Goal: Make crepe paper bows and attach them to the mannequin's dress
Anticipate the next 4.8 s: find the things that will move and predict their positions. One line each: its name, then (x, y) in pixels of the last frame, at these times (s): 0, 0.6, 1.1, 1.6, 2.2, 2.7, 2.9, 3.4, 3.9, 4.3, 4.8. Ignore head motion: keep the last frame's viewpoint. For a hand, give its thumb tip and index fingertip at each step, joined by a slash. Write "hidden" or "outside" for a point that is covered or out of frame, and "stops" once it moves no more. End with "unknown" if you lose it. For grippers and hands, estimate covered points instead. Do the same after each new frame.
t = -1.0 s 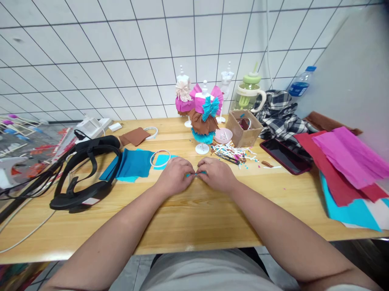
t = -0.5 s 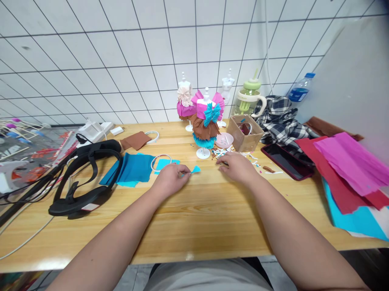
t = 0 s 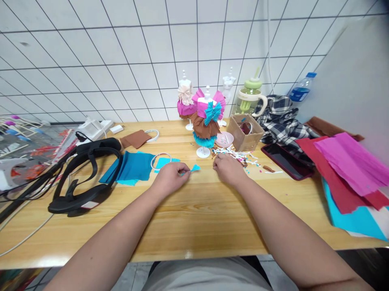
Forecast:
small turquoise crepe paper bow: (191, 170) (197, 166) (198, 166) (196, 164) (197, 166) (198, 167) (202, 180) (203, 186) (197, 174) (191, 163) (197, 169)
left hand: (189, 173)/(190, 175) (194, 170)/(193, 174) (196, 169)/(195, 172) (193, 166)/(194, 167) (192, 167)/(193, 168) (194, 168)/(195, 169) (194, 177)/(199, 177) (200, 186)/(201, 185) (196, 174)/(195, 177) (193, 164)/(193, 166) (199, 170)/(199, 173)
right hand: (215, 167)/(215, 168) (194, 168)/(197, 172) (195, 168)/(197, 171) (195, 170)/(197, 166) (199, 171)/(199, 170) (198, 174)/(198, 173) (200, 181)/(199, 179) (205, 181)/(204, 183) (200, 173)/(203, 177) (199, 167)/(201, 165) (195, 170)/(197, 167)

